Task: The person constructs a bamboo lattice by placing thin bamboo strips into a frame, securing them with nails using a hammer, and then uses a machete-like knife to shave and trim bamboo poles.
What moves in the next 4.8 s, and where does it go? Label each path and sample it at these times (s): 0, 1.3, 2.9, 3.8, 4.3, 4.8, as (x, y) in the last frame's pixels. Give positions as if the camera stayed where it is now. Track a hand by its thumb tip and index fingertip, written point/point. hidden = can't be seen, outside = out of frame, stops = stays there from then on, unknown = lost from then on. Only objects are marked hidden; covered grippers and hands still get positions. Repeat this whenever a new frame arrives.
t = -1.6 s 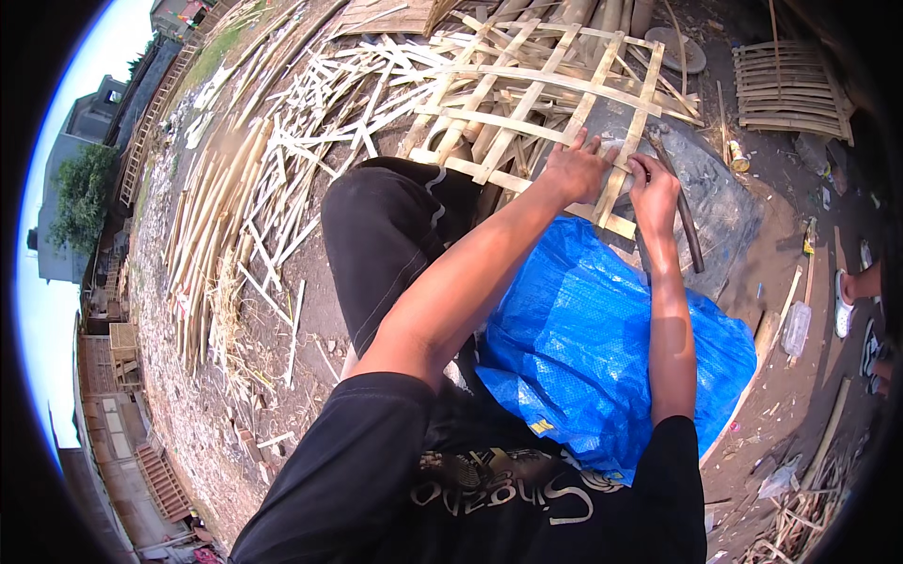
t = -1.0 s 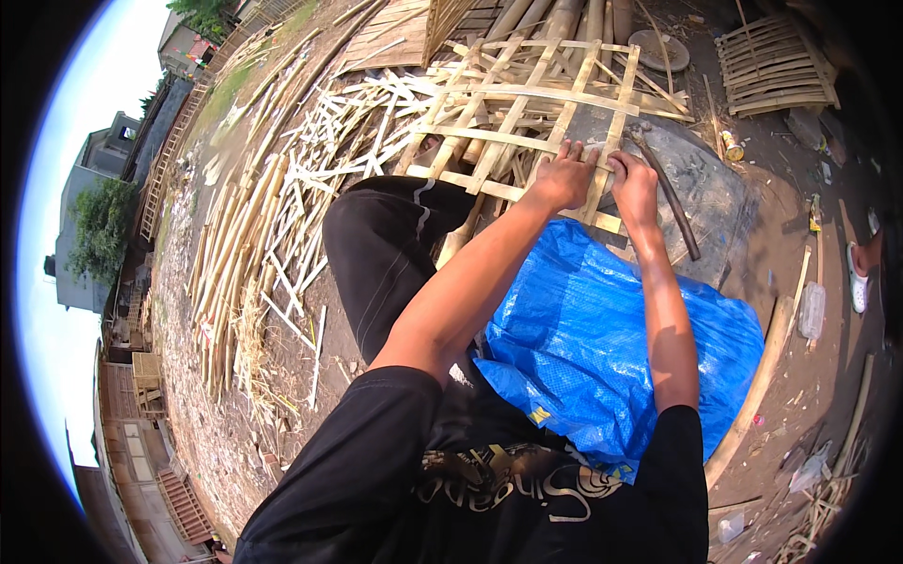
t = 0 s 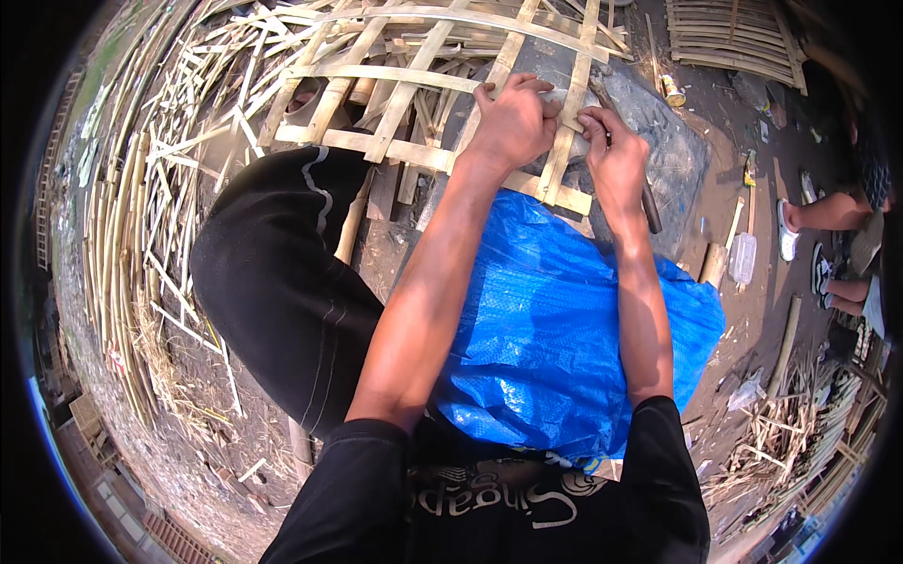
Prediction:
bamboo lattice panel: (430, 68) (447, 69) (425, 74) (422, 84) stops
rusty claw hammer: (635, 162) (635, 162) (710, 125) (642, 193) (629, 187) (636, 181)
left hand: (555, 126)/(555, 112) (572, 123)/(576, 116) (578, 116)/(583, 106) (570, 116)/(565, 96) stops
right hand: (593, 120)/(585, 114) (580, 134)/(584, 125) (710, 141)/(693, 169) (642, 230)/(631, 262) (634, 223)/(615, 259) (643, 218)/(619, 258)

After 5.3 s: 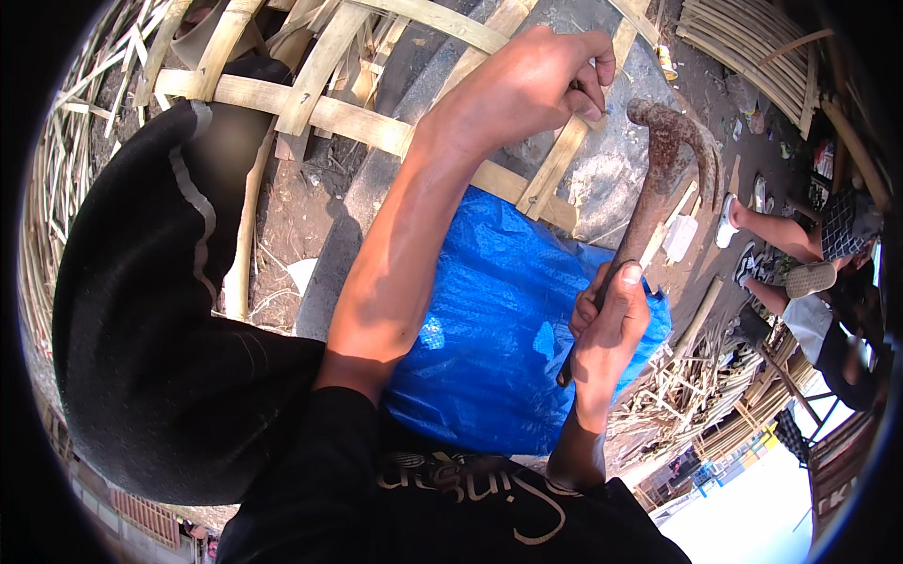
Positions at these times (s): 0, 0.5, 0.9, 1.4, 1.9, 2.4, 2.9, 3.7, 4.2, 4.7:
bamboo lattice panel: (381, 7) (375, 14) (358, 34) (350, 52) (353, 52) (351, 46) (352, 46) (355, 47) (360, 29) outside
rusty claw hammer: (649, 211) (616, 220) (664, 224) (701, 245) (721, 244) (679, 226) (700, 231) (736, 229) (758, 239) (618, 226)
left hand: (588, 102)/(601, 80) (584, 105)/(608, 78) (570, 82)/(570, 19) (554, 84)/(551, 34) (551, 77)/(546, 40) (563, 82)/(549, 43) (561, 83)/(551, 47) (558, 87)/(548, 51) (579, 87)/(557, 32) (583, 116)/(524, 38)
right hand: (641, 273)/(596, 300) (617, 269)/(591, 296) (646, 278)/(614, 303) (650, 281)/(620, 300) (687, 293)/(635, 313) (676, 273)/(630, 293) (704, 293)/(651, 304) (734, 279)/(675, 315) (759, 270)/(696, 305) (546, 240)/(575, 279)

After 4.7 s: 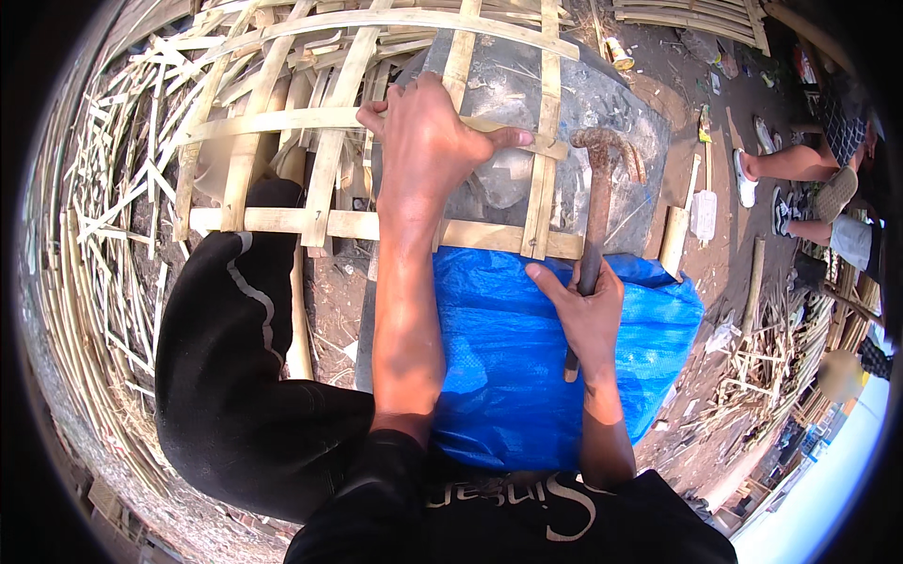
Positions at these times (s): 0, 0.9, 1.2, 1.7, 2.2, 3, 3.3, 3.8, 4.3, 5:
bamboo lattice panel: (360, 87) (360, 102) (352, 105) (354, 116) (356, 114) (360, 113) (359, 109) (354, 106) (379, 84) (422, 69)
rusty claw hammer: (597, 228) (614, 226) (616, 208) (694, 212) (670, 203) (664, 217) (664, 213) (628, 212) (624, 217) (619, 194)
left hand: (523, 147)/(451, 103) (541, 130)/(446, 85) (528, 125)/(445, 90) (532, 123)/(443, 82) (530, 119)/(439, 80) (538, 122)/(449, 77) (541, 125)/(455, 79) (529, 115)/(447, 71) (512, 102)/(438, 87) (409, 217)/(327, 170)
right hand: (537, 265)/(575, 290) (609, 242)/(589, 284) (623, 234)/(605, 278) (673, 240)/(645, 281) (658, 237)/(637, 288) (657, 244)/(634, 293) (652, 241)/(629, 287) (642, 230)/(620, 276) (615, 213)/(601, 237) (594, 215)/(608, 183)

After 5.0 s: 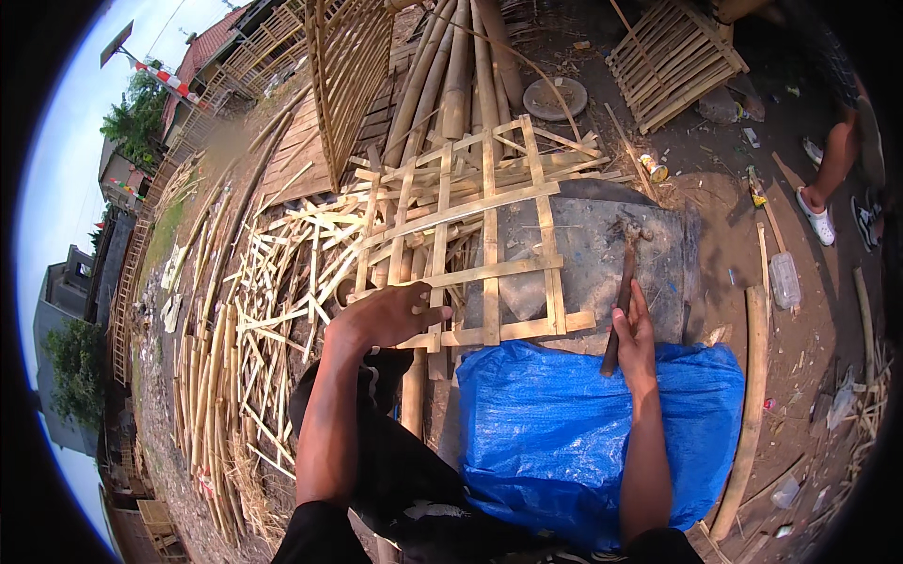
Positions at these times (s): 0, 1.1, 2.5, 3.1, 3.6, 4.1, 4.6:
bamboo lattice panel: (454, 243) (448, 244) (513, 224) (666, 316) (666, 352) (670, 344) (652, 359)
left hand: (449, 317)/(419, 299) (368, 303)/(364, 322) (375, 179)/(367, 192) (535, 159)/(505, 193) (580, 210)/(556, 243) (583, 198)/(562, 230) (572, 191)/(551, 216)
right hand: (617, 314)/(631, 286) (588, 291)/(587, 301) (697, 351)/(685, 336) (605, 530)/(609, 515) (655, 521)/(663, 520) (730, 351)/(755, 339) (720, 317)/(737, 334)

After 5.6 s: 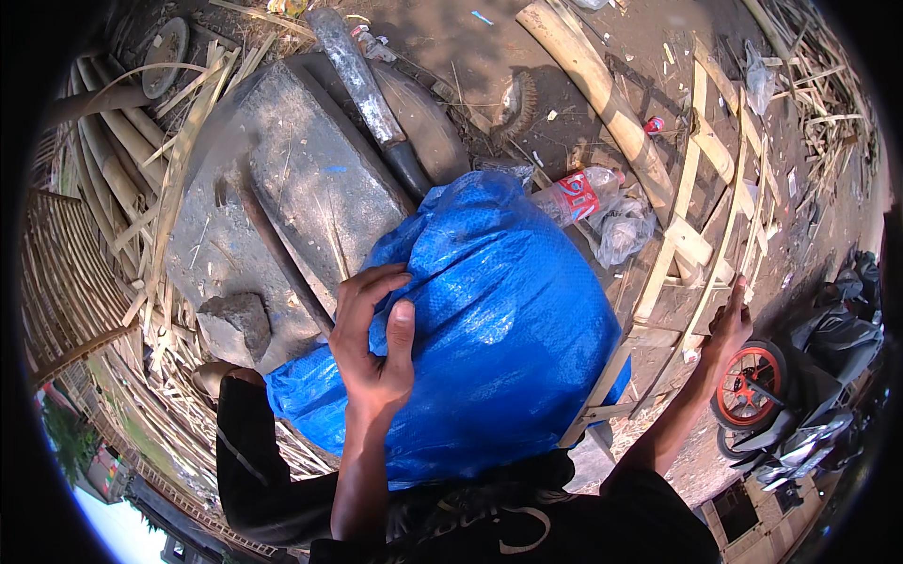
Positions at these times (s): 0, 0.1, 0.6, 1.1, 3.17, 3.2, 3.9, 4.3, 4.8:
bamboo lattice panel: (705, 247) (699, 251) (705, 256) (713, 291) (651, 188) stops
clear plastic container of nails: (511, 178) (511, 178) (511, 178) (508, 189) (497, 123) stops
left hand: (408, 300)/(403, 281) (421, 305)/(410, 285) (525, 125)/(498, 129) (526, 173)/(508, 160) (470, 115)/(472, 102) (471, 113)/(473, 100) (475, 109)/(479, 92) stops
right hand: (743, 279)/(730, 307) (736, 267)/(726, 298) (720, 269)/(708, 286) (714, 307)/(699, 320) (526, 186)/(529, 174) (528, 186)/(532, 174) (545, 177)/(549, 169) (531, 181)/(534, 171) (527, 175)/(525, 162)

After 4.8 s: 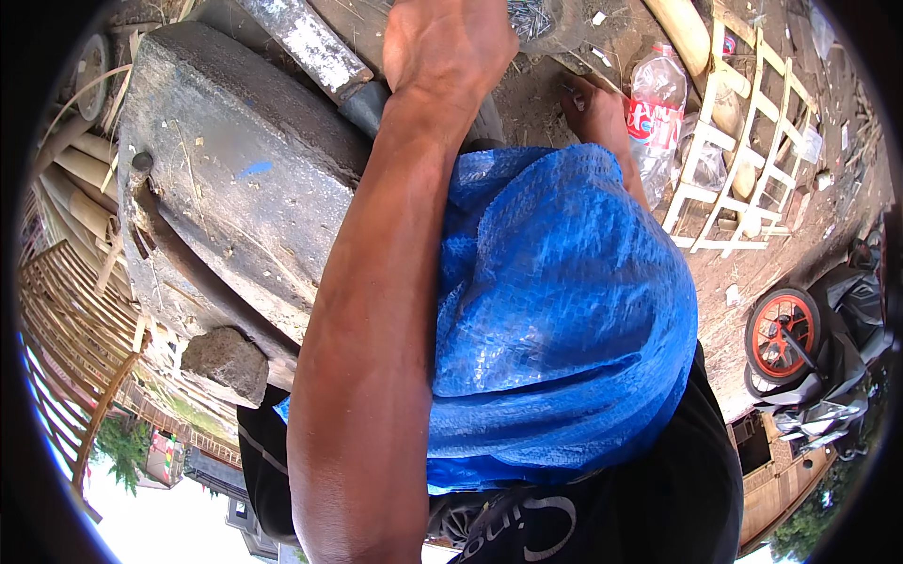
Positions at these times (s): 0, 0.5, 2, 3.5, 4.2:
right hand: (565, 95)/(561, 79) (565, 96)/(562, 89) (594, 122)/(594, 111) (573, 67)/(581, 57) (579, 164)/(573, 148)

